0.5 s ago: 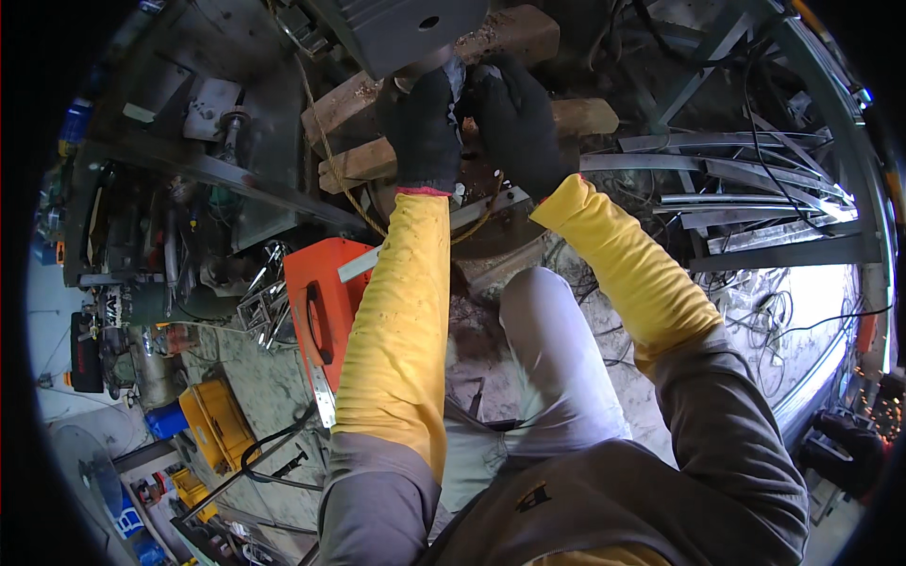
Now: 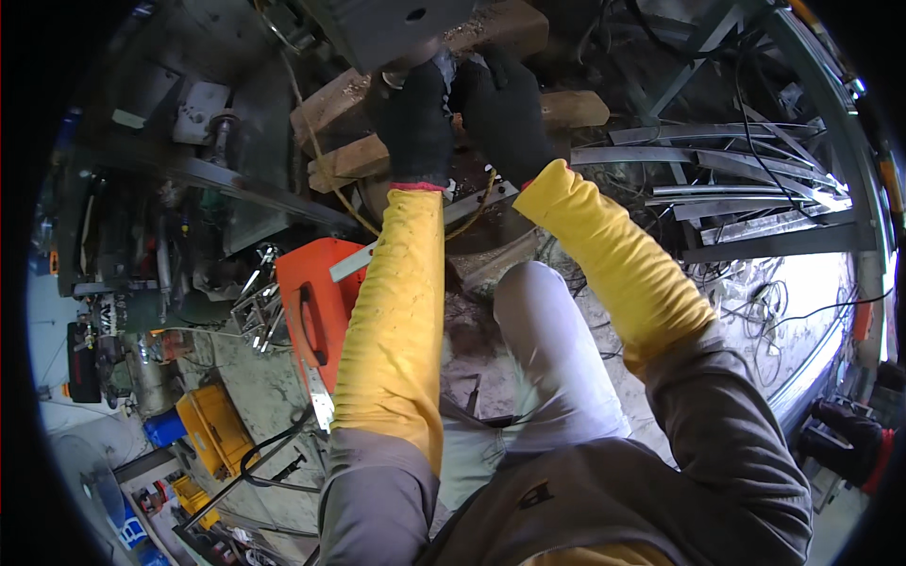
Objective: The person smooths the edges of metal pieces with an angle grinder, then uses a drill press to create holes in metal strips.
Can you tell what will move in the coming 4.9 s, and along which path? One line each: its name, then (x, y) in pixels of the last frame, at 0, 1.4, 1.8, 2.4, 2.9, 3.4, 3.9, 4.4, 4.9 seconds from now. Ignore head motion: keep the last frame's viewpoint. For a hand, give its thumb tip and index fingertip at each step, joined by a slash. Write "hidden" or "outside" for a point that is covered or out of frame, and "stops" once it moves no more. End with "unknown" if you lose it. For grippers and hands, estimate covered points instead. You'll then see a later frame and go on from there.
chuck key on a yellow rope: (459, 85) (436, 94) (445, 88) (468, 96) (469, 100) (460, 103) (449, 84) (463, 77) (457, 94)
metal drill chuck: (442, 68) (420, 79) (425, 79) (451, 76) (446, 92) (430, 89) (415, 84) (440, 82) (442, 72)
left hand: (421, 62)/(415, 53) (439, 82)/(425, 56) (406, 98)/(414, 64) (440, 67)/(434, 55) (429, 77)/(436, 63) (408, 92)/(403, 74) (381, 92)/(402, 72) (416, 75)/(407, 56) (430, 69)/(433, 48)
right hand: (467, 63)/(457, 71) (458, 85)/(444, 68) (459, 65)/(447, 69) (475, 67)/(461, 83) (485, 77)/(473, 82) (483, 98)/(469, 96) (471, 90)/(454, 78) (466, 80)/(451, 61) (466, 82)/(456, 65)

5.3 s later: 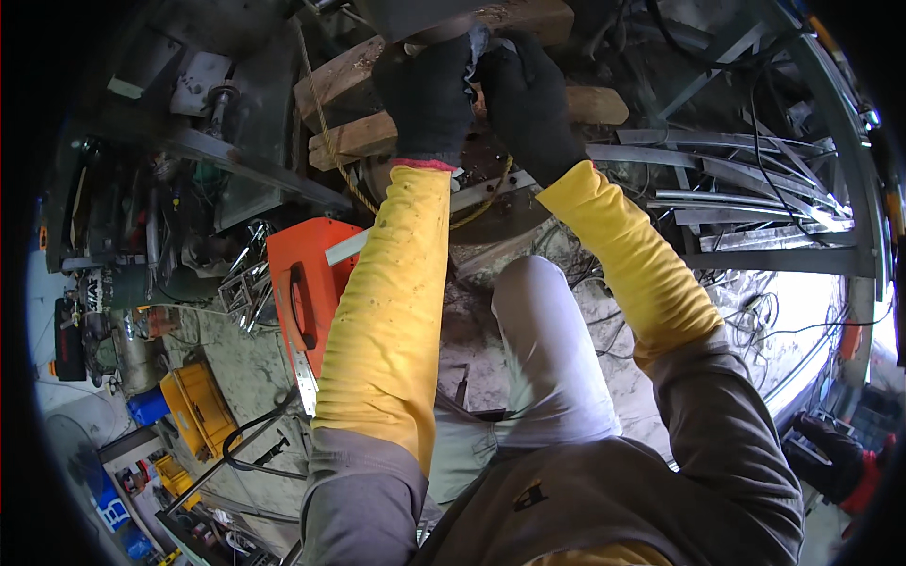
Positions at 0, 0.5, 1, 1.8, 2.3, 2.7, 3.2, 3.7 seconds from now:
chuck key on a yellow rope: (478, 78) (494, 69) (314, 259) (273, 309) (346, 282) (376, 302) (347, 254) hidden
metal drill chuck: (474, 45) (465, 54) (452, 65) stops
left hand: (460, 32)/(443, 27) (476, 35)/(449, 26) (388, 264)/(367, 228) (250, 330)/(264, 339) (324, 301)/(331, 284) (371, 287)/(404, 275) (308, 397)/(294, 398) (337, 228)/(375, 214)
right hand: (493, 49)/(481, 44) (493, 55)/(486, 60) (352, 298)/(310, 246) unknown

